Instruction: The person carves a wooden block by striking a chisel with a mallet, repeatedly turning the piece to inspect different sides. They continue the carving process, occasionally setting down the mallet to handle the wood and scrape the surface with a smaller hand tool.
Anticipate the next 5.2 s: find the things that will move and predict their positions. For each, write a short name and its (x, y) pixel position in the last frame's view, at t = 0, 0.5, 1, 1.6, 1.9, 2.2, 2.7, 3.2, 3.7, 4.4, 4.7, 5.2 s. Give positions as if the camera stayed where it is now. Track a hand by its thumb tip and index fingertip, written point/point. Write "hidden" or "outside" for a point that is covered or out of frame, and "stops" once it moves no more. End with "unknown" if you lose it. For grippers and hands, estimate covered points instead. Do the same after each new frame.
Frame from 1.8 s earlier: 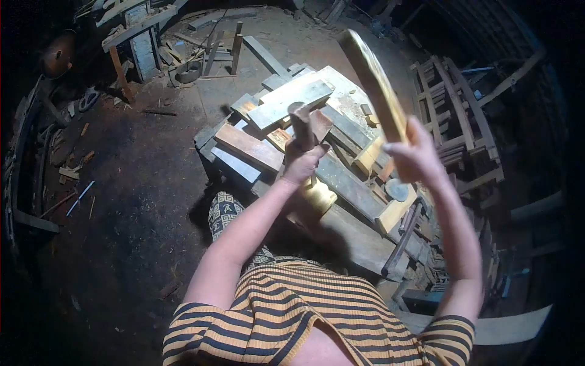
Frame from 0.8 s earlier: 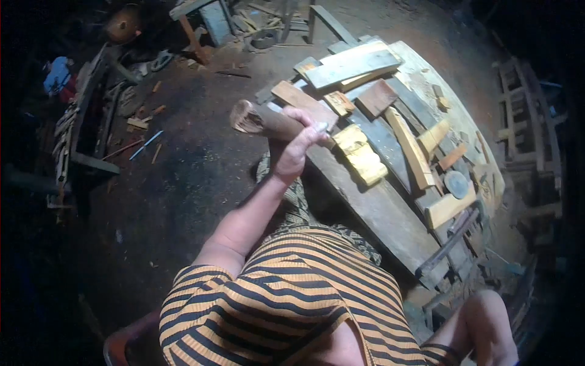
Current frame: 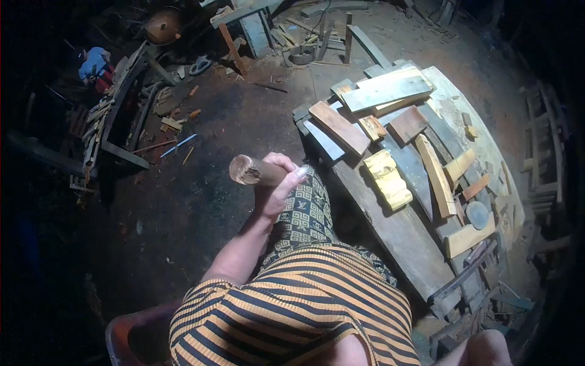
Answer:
wooden club mallet: (436, 176) (436, 176) (436, 176) (436, 176) (436, 176) (436, 176) (436, 176) (436, 176) (436, 176) (436, 176) (435, 172) (434, 39)
wooden-handled chisel: (271, 175) (263, 181) (257, 186) (288, 201) (290, 203) (292, 205) (295, 208) (331, 146) (373, 131) (384, 127) (384, 127) (392, 131)
left hand: (303, 173)/(293, 170) (292, 178)/(281, 176) (286, 184)/(277, 184) (305, 198)/(297, 196) unknown

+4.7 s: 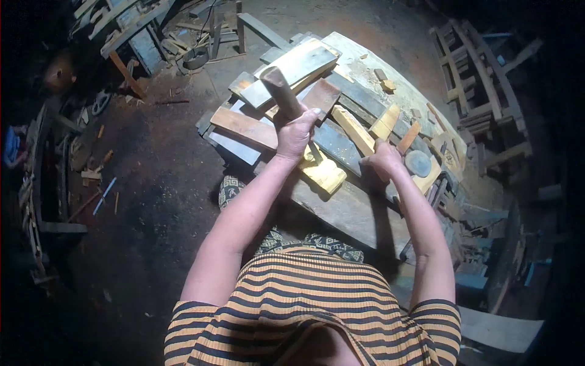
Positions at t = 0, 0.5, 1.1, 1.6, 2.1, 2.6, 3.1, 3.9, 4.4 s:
wooden club mallet: (362, 139) (339, 6) (393, 43) (363, 137) (365, 145) stops
wooden-handled chisel: (295, 116) (305, 119) (303, 123) (306, 140) (364, 209) (360, 188) stops
carved yellow wood block: (320, 169) (320, 169) (320, 169) (320, 169) (320, 169) (323, 167) (322, 165) (319, 182) (322, 183)
left hand: (317, 111)/(308, 116) (329, 117)/(321, 125) (328, 124)/(317, 129) (334, 134)/(328, 128) (362, 215)/(371, 202) (323, 192)/(328, 157) (309, 178)/(328, 144) (322, 182)/(310, 184) (311, 198)/(315, 166)
right hand: (363, 160)/(378, 150) (390, 88)/(381, 40) (404, 124)/(413, 86) (360, 155)/(378, 139) (360, 234)/(365, 203) (354, 215)/(362, 195) stops

